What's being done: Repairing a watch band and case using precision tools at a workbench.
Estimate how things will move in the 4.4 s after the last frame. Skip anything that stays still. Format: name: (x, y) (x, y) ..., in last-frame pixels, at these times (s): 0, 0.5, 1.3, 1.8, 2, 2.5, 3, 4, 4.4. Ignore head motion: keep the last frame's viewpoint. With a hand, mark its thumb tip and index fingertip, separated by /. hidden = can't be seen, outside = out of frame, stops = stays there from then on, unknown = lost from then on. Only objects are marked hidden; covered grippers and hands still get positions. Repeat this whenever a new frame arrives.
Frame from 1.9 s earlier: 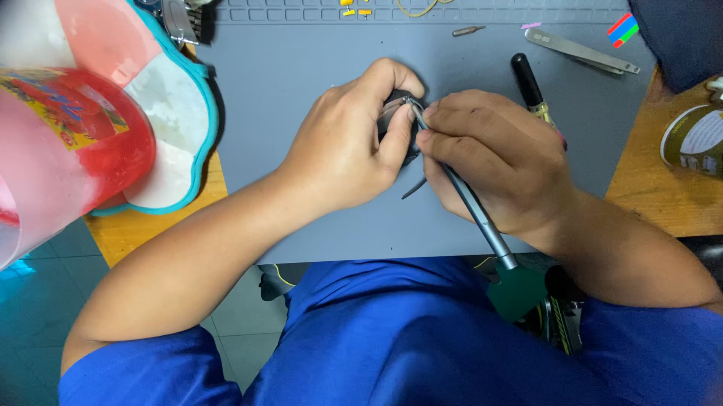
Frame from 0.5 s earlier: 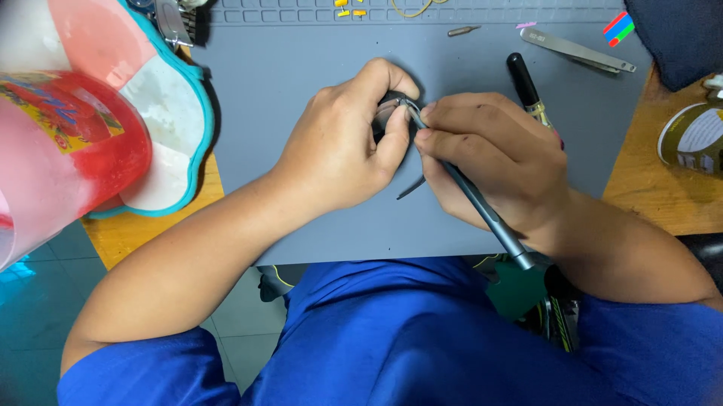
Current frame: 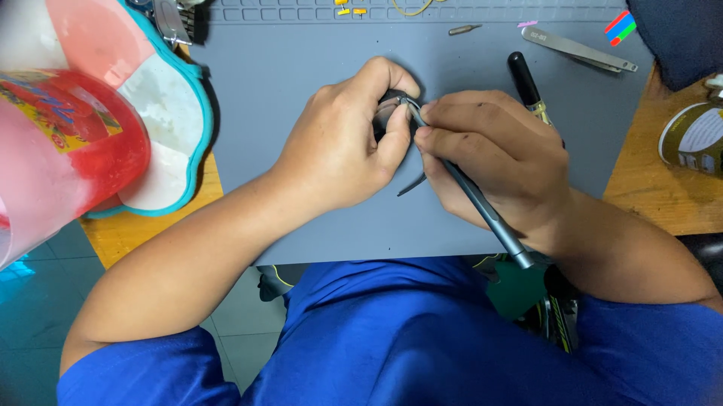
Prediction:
dark gray precision screwdriver: (471, 189) (471, 190) (467, 190) (467, 190) (465, 191) (474, 187) (472, 188) (469, 190) (542, 186)
right hand: (426, 134)/(423, 142) (422, 134)/(423, 142) (419, 138)/(419, 143) (422, 137)/(421, 141) (422, 139)/(421, 146) (426, 134)/(424, 139) (430, 138)/(428, 144) (428, 133)/(423, 138) (464, 131)/(472, 133)

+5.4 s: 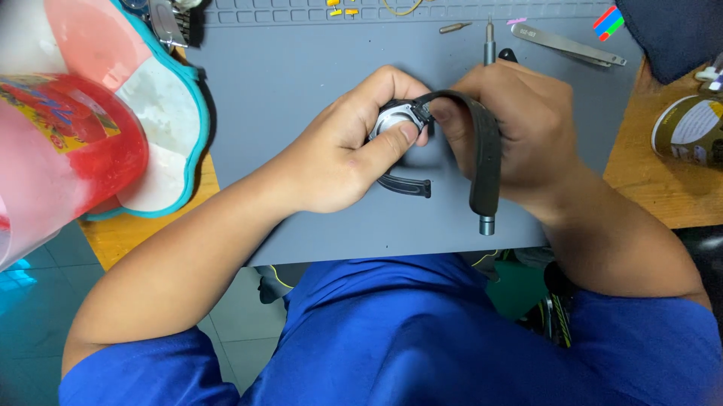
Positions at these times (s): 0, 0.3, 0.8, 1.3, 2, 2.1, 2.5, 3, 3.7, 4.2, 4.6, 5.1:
black wristwatch: (402, 122) (403, 124) (419, 143) (406, 121) (402, 117) (403, 115) (404, 110) (403, 111) (406, 113) (403, 113) (403, 116) (399, 131)
dark gray precision screwdriver: (488, 131) (486, 134) (480, 128) (563, 142) (499, 179) (496, 178) (491, 175) (474, 176) (474, 179) (471, 179) (471, 181) (485, 187)
left hand: (414, 125)/(427, 115) (415, 120)/(428, 119) (426, 130)/(433, 119) (419, 103)/(414, 78) (401, 97)/(403, 76) (399, 92)/(402, 76) (402, 86)/(405, 70) (405, 85)/(406, 70) (404, 89)/(402, 74) (403, 90)/(400, 75) (402, 95)/(403, 79) (422, 152)/(399, 89)
right hand: (437, 104)/(454, 111) (436, 105)/(459, 115) (441, 97)/(441, 110) (549, 139)/(510, 21) (438, 135)/(456, 134) (440, 134)/(452, 130) (441, 129)/(448, 130) (434, 134)/(439, 134) (433, 138)/(439, 132) (430, 140)/(435, 133) (430, 140)/(433, 138) (431, 143)/(437, 148)

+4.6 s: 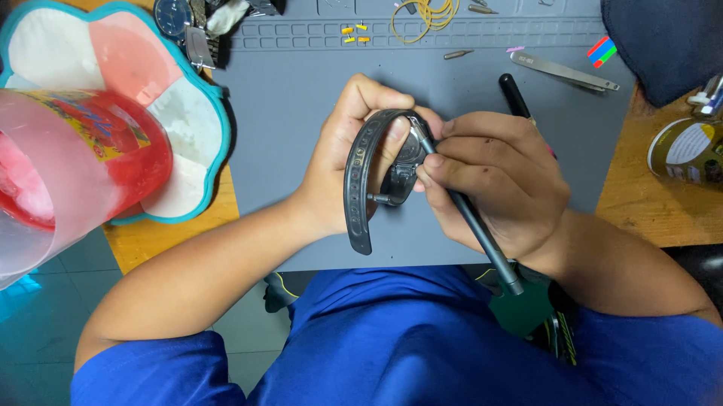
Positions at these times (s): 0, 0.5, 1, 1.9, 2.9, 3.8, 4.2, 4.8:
dark gray precision screwdriver: (465, 208) (479, 213) (485, 208) (476, 212) (464, 210) (468, 218) stops
left hand: (402, 130)/(404, 114) (421, 180)/(400, 123) (402, 136)/(406, 119) (422, 165)/(406, 122) (423, 171)/(403, 117) (420, 184)/(403, 123) (423, 183)/(402, 123) (423, 177)/(400, 123)
right hand: (429, 168)/(431, 168) (429, 172)/(435, 176) (435, 160)/(441, 168) (434, 166)/(442, 166) (431, 169)/(436, 167) (431, 179)/(440, 176) (431, 180)/(438, 173) (428, 184)/(436, 175)

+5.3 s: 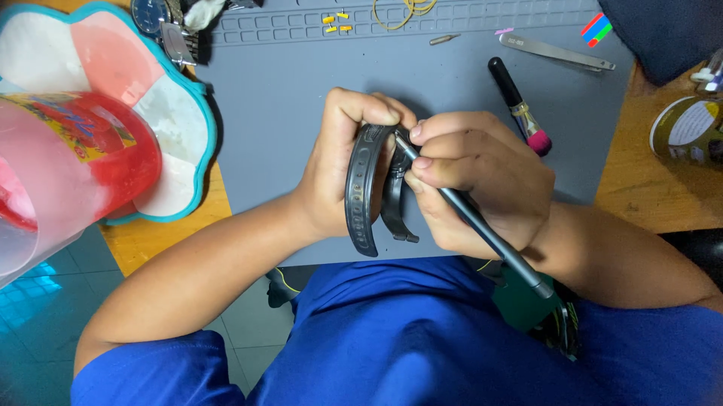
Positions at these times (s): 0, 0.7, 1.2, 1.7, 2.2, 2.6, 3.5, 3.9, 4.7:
black wristwatch: (391, 160) (392, 142) (397, 141) (401, 145) (406, 142) (410, 155) (423, 119) (426, 121) (384, 85)
dark gray precision screwdriver: (471, 217) (487, 200) (469, 149) (464, 151) (469, 151) (485, 138) (485, 140) (484, 144) (525, 157)
left hand: (406, 176)/(380, 127) (402, 148)/(404, 104) (409, 121)/(426, 114) (407, 125)/(424, 130) (412, 129)/(418, 152) (417, 140)/(433, 147) (405, 145)/(432, 99) (403, 131)/(429, 102) (357, 61)/(359, 81)
right hand: (417, 169)/(424, 175) (435, 153)/(445, 155) (425, 131)/(417, 97) (438, 99)/(432, 118) (413, 117)/(421, 121) (430, 108)/(429, 116) (432, 133)/(432, 98) (432, 131)/(433, 112) (444, 130)/(455, 110)

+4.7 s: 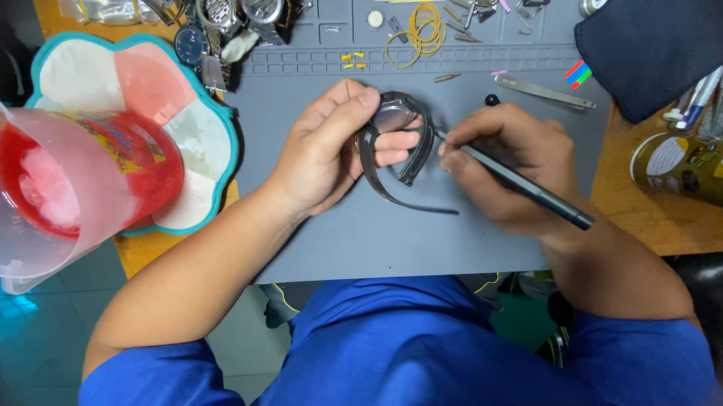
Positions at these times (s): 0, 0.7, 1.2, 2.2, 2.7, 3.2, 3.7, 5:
dark gray precision screwdriver: (513, 179) (472, 197) (461, 199) (465, 193) (466, 195) (468, 197) (456, 197) (455, 196)
left hand: (371, 96)/(371, 113) (368, 107)/(430, 89) (371, 106)/(433, 95) (374, 105)/(435, 104) (372, 104)/(434, 103) (374, 105)/(434, 105) (372, 101)/(429, 101) (373, 99)/(428, 103)
right hand: (445, 155)/(453, 139) (420, 194)/(409, 171) (408, 180)/(408, 164) (409, 183)/(407, 153) (406, 184)/(409, 154) (408, 183)/(407, 155) (400, 170)/(400, 155) (398, 166)/(398, 146)

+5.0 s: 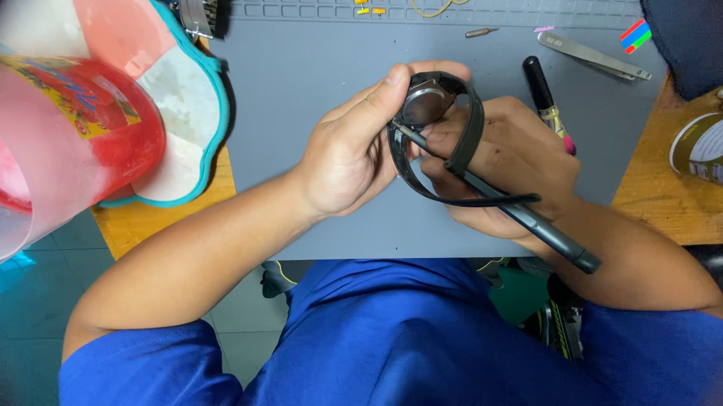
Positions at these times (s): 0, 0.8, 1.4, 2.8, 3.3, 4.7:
black wristwatch: (425, 103) (421, 102) (425, 99) (425, 104) (424, 104) (439, 93)
dark gray precision screwdriver: (495, 197) (483, 192) (490, 191) (501, 191) (488, 197) (526, 190)
left hand: (401, 69)/(467, 76) (400, 71)/(455, 75) (400, 69)/(462, 68) (399, 75)/(463, 73) (399, 74)/(461, 73) (413, 80)/(463, 50)
right hand: (426, 156)/(428, 132) (425, 149)/(426, 139) (423, 144)/(423, 132) (429, 161)/(429, 140) (423, 161)/(421, 147) (469, 173)/(461, 153)

